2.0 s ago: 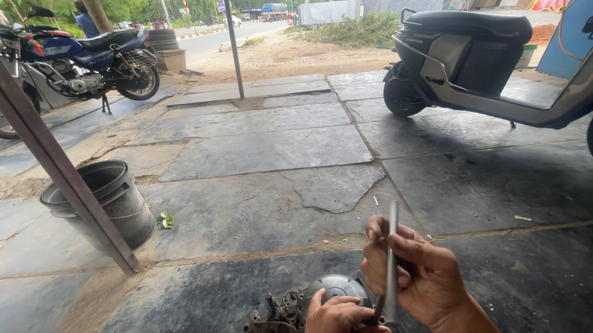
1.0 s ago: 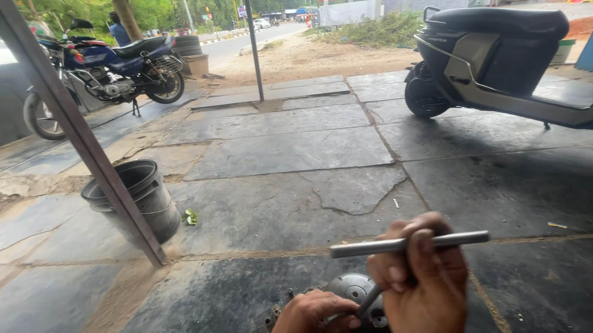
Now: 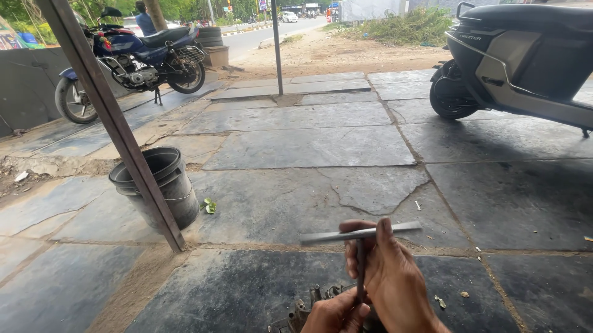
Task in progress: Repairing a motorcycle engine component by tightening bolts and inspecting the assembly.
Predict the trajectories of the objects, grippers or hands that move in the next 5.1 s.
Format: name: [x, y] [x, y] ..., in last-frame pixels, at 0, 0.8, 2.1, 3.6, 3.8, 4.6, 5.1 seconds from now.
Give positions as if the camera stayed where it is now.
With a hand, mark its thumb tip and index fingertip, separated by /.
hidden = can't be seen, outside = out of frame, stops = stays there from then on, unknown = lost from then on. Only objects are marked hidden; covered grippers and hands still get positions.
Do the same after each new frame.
metal T-handle socket wrench: [360, 259] [386, 272] [364, 261] [360, 259] [352, 257] [361, 258] [428, 237]
left hand: [366, 304]/[367, 286] [381, 313]/[378, 296] [376, 296]/[364, 286] [372, 300]/[372, 290] [379, 300]/[369, 278] [359, 321]/[358, 308] [353, 332]/outside
right hand: [384, 230]/[347, 230] [382, 223]/[363, 255] [345, 280]/[338, 256] [356, 272]/[348, 241] [354, 275]/[346, 260] [352, 276]/[347, 252] [425, 254]/[408, 231]

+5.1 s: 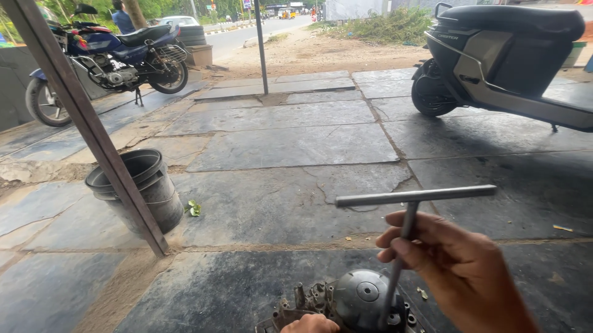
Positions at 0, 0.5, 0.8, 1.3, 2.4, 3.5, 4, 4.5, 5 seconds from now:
metal T-handle socket wrench: [406, 233] [429, 246] [420, 268] [430, 251] [411, 249] [429, 262] [425, 258] [430, 252] [432, 254]
left hand: [340, 330]/[334, 332] [356, 324]/[347, 323] [407, 308]/[403, 286] [423, 298]/[427, 281] [424, 286]/[414, 271] [432, 309]/[421, 300] [435, 307]/[418, 296] [437, 303]/[426, 295] [440, 303]/[430, 290]
right hand: [403, 251]/[388, 229] [421, 256]/[417, 245] [408, 254]/[426, 241] [421, 240]/[438, 217] [403, 260]/[406, 249] [414, 283]/[410, 256] [418, 281]/[412, 251] [427, 277]/[419, 250] [429, 278]/[418, 252]

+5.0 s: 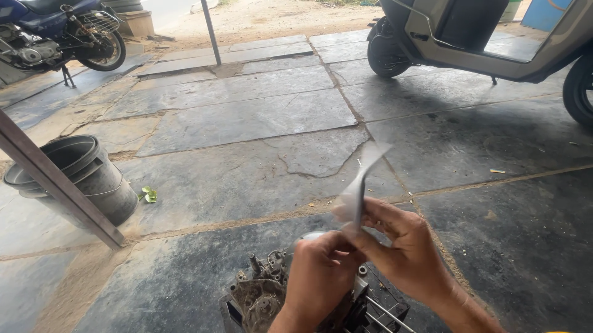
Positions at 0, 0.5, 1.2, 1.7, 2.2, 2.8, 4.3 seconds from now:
metal T-handle socket wrench: [359, 205] [381, 200] [444, 197] [430, 224] [390, 230] [369, 230] [314, 256]
left hand: [366, 250]/[359, 240] [342, 293]/[352, 289] [348, 284]/[348, 292] [312, 314]/[317, 316] [311, 330]/[311, 327] [315, 325]/[313, 327] [325, 311]/[316, 298]
right hand: [354, 228]/[345, 205] [383, 211]/[366, 194] [450, 192]/[422, 174] [441, 226]/[407, 206] [400, 229]/[369, 207] [379, 229]/[351, 206] [297, 264]/[311, 252]

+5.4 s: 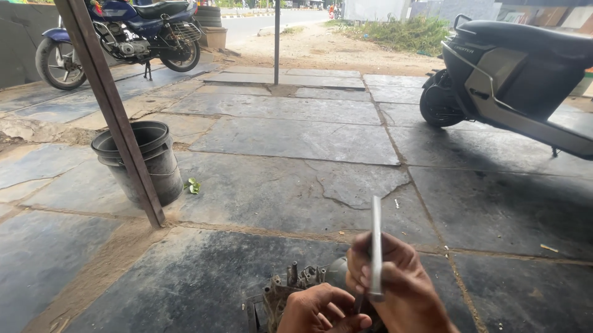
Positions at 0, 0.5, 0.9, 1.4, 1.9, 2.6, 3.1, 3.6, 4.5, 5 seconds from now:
metal T-handle socket wrench: [371, 265] [361, 257] [373, 265] [364, 261] [351, 267] [374, 266] [354, 262] [351, 259] [421, 253] hidden
left hand: [364, 314]/[357, 306] [344, 308]/[347, 301] [355, 311]/[356, 305] [354, 323]/[353, 315] [347, 326]/[346, 331] [344, 330]/[348, 332] [347, 332]/outside outside outside outside
right hand: [386, 257]/[350, 250] [377, 243]/[353, 254] [381, 245]/[365, 261] [388, 245]/[356, 253] [356, 252]/[346, 259] [355, 241]/[355, 226] [368, 236]/[342, 232] [375, 240]/[358, 226] [451, 224]/[409, 206] unknown

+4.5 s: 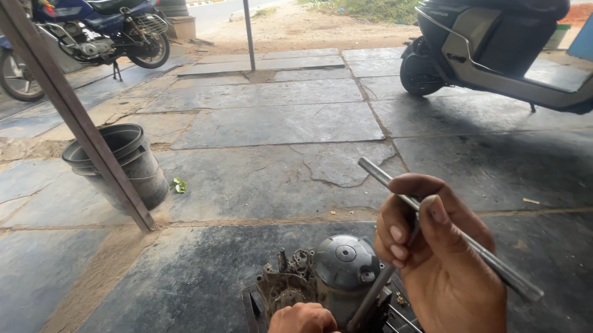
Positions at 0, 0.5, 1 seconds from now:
left hand: [343, 328]/outside outside/[327, 330] [338, 332]/[326, 328]

